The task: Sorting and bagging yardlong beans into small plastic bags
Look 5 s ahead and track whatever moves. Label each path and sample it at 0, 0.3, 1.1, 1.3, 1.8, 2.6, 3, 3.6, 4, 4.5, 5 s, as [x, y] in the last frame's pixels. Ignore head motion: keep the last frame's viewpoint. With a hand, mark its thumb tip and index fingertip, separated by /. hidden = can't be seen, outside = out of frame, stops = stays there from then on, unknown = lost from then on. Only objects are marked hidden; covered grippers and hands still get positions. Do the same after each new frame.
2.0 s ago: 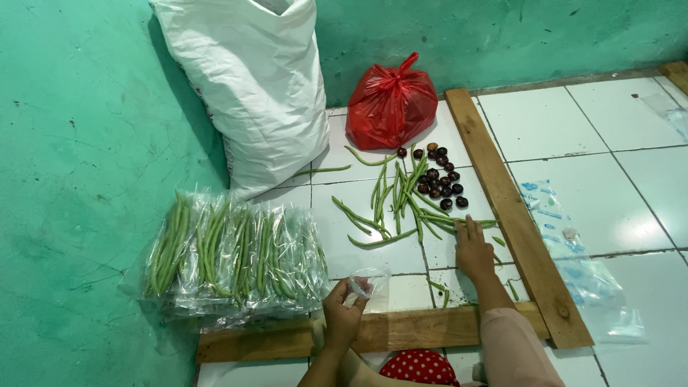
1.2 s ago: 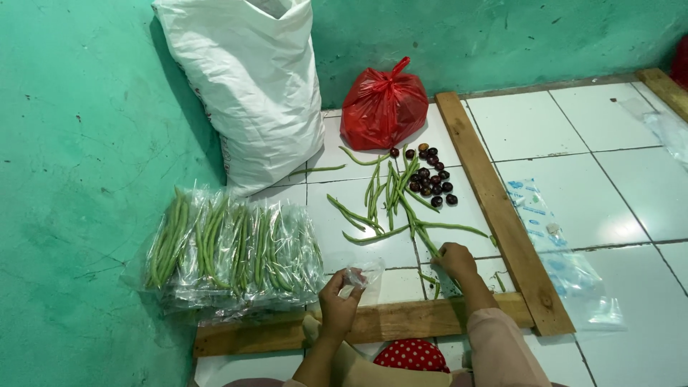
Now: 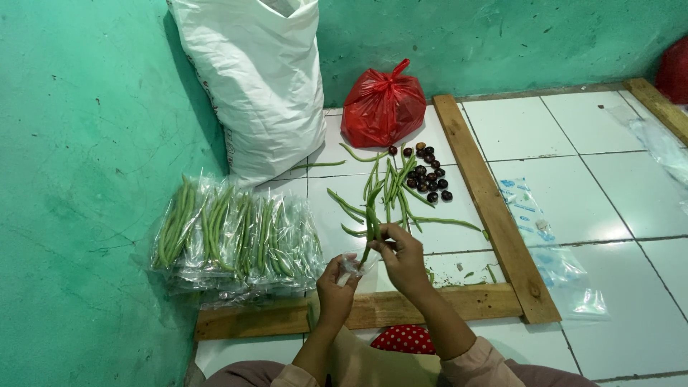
small clear plastic bag: [350, 269] [349, 263] [352, 272] [352, 270] [351, 268] [350, 272] [348, 271] [357, 272] [368, 274] [363, 275] [359, 269]
small bunch of green beans: [372, 226] [364, 230] [363, 239] [359, 241] [396, 228] [358, 253] [356, 260] [359, 260] [364, 265] [362, 262] [361, 258]
left hand: [362, 272]/[356, 257] [357, 270]/[352, 254] [351, 276]/[357, 263] [355, 273]/[356, 262] [358, 269]/[355, 257] [355, 274]/[358, 266] [355, 270]/[356, 261] [367, 275]/[363, 270] [367, 277]/[367, 282] [369, 278]/[367, 282] [362, 272]/[361, 279]
right hand: [375, 243]/[371, 238] [366, 250]/[361, 242] [371, 250]/[362, 246] [366, 250]/[360, 245] [396, 228]/[394, 219] [362, 254]/[361, 252] [361, 264]/[361, 259] [380, 248]/[372, 235] [374, 244]/[372, 239] [371, 266]/[364, 262] [363, 261]/[369, 250]

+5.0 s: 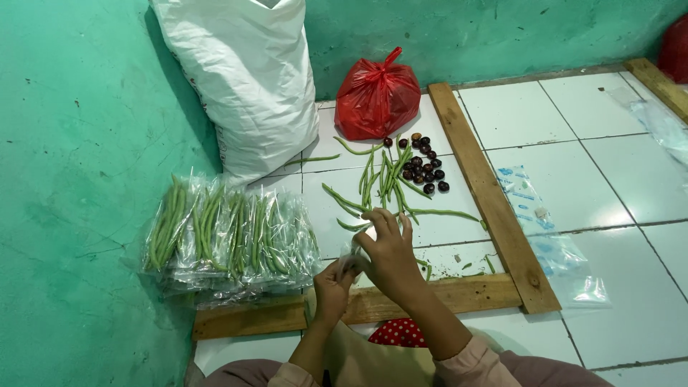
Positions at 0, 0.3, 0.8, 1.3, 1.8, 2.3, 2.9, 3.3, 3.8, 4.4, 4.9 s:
small clear plastic bag: [353, 263] [353, 259] [356, 252] [347, 245] [351, 246] [348, 244] [348, 242] [351, 243] [357, 253] [359, 255] [362, 259]
long green bean: [447, 213] [447, 213] [447, 213] [447, 213] [441, 211] [394, 220] [398, 225] [423, 179] [404, 193] [350, 204] [350, 219]
curved green bean: [359, 227] [359, 227] [359, 227] [359, 227] [359, 227] [359, 227] [345, 186] [386, 162] [376, 185] [306, 216] [280, 234]
left hand: [356, 266]/[355, 274] [359, 266]/[362, 260] [366, 265]/[368, 262] [361, 263]/[359, 248] [361, 263]/[358, 249] [360, 261]/[358, 250] [360, 262]/[358, 249] [360, 264]/[357, 250] [364, 267]/[363, 252] [366, 268]/[367, 256] [369, 271]/[368, 257]
right hand: [355, 256]/[361, 245] [355, 245]/[358, 236] [360, 234]/[365, 230] [426, 220]/[428, 203] [441, 228]/[432, 216] [382, 235]/[366, 216] [380, 236]/[382, 226] [422, 174]/[427, 168] [403, 189]/[408, 186] [357, 221]/[363, 214] [360, 234]/[359, 228]

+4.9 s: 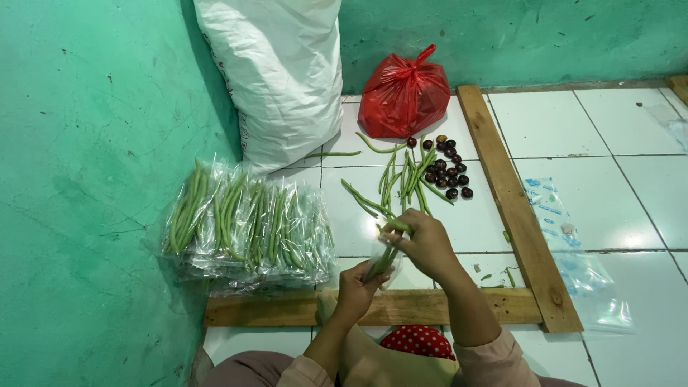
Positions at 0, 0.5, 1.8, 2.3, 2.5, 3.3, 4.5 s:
long green bean: [400, 226] [469, 218] [397, 228] [387, 233] [384, 239] [376, 249] [377, 262]
curved green bean: [387, 252] [382, 252] [387, 267] stops
right hand: [386, 237]/[385, 230] [472, 197]/[445, 205] [386, 229]/[391, 227] [387, 230]/[388, 224] [387, 237]/[382, 224] [387, 219]/[389, 208] [389, 237]/[391, 236]

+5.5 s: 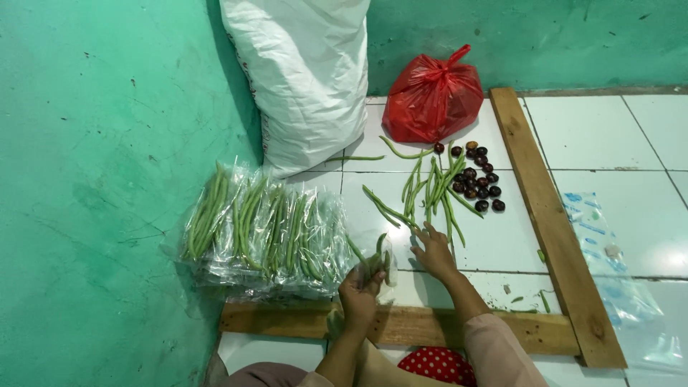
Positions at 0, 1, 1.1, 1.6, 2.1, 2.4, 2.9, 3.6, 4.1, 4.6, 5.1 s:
small clear plastic bag: [377, 270] [383, 264] [386, 266] [401, 273] [409, 281] [409, 293] [408, 299] [410, 304] [408, 300] [408, 295] [418, 301]
small bunch of green beans: [374, 267] [379, 265] [383, 267] [397, 276] [405, 281] [405, 292] [404, 296] [407, 303] [405, 299] [406, 292] [414, 299]
slender green bean: [393, 213] [394, 236] [406, 238] [483, 276] [428, 315] [419, 322] [413, 346] [417, 349] [419, 357] [422, 357] [426, 356]
left hand: [384, 273]/[377, 258] [389, 272]/[385, 262] [390, 275]/[386, 264] [399, 286]/[397, 271] [410, 295]/[406, 273] [408, 293]/[411, 275] [408, 291]/[412, 284] [412, 295]/[414, 284] [412, 296]/[412, 280] [413, 301]/[405, 272] [408, 296]/[415, 280]
right hand: [413, 247]/[414, 227] [404, 246]/[401, 242] [420, 240]/[411, 230] [523, 231]/[520, 223] [442, 262]/[443, 254] [437, 261]/[430, 252] [433, 262]/[436, 259] [425, 275]/[421, 280] [424, 298]/[430, 294] [415, 307]/[428, 301] [437, 310]/[450, 304]

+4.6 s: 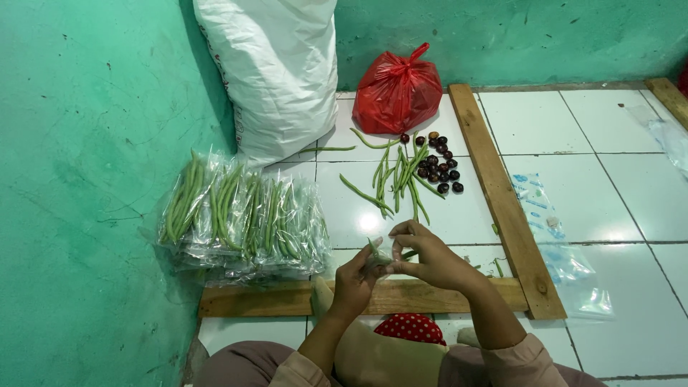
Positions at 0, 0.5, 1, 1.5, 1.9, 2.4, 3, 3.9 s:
small clear plastic bag: [382, 260] [391, 265] [394, 269] [388, 265] [389, 267] [380, 259] [364, 240] [274, 227]
small bunch of green beans: [380, 259] [387, 266] [391, 270] [386, 267] [382, 264] [378, 261] [362, 245] [273, 229]
slender green bean: [390, 273] [392, 272] [403, 275] [398, 271] [394, 267] [389, 263] [368, 252] [280, 230]
left hand: [386, 266]/[378, 241] [382, 264]/[387, 249] [380, 257]/[391, 268] [372, 258]/[385, 247] [399, 277]/[399, 262] [387, 262]/[385, 255] [353, 290]/[353, 284] [270, 263]/[242, 263]
right hand: [388, 269]/[399, 263] [406, 267]/[418, 262] [401, 245]/[404, 244] [395, 260]/[401, 247] [387, 246]/[389, 246] [398, 235]/[412, 201] [363, 213]/[359, 207] [268, 203]/[292, 191]

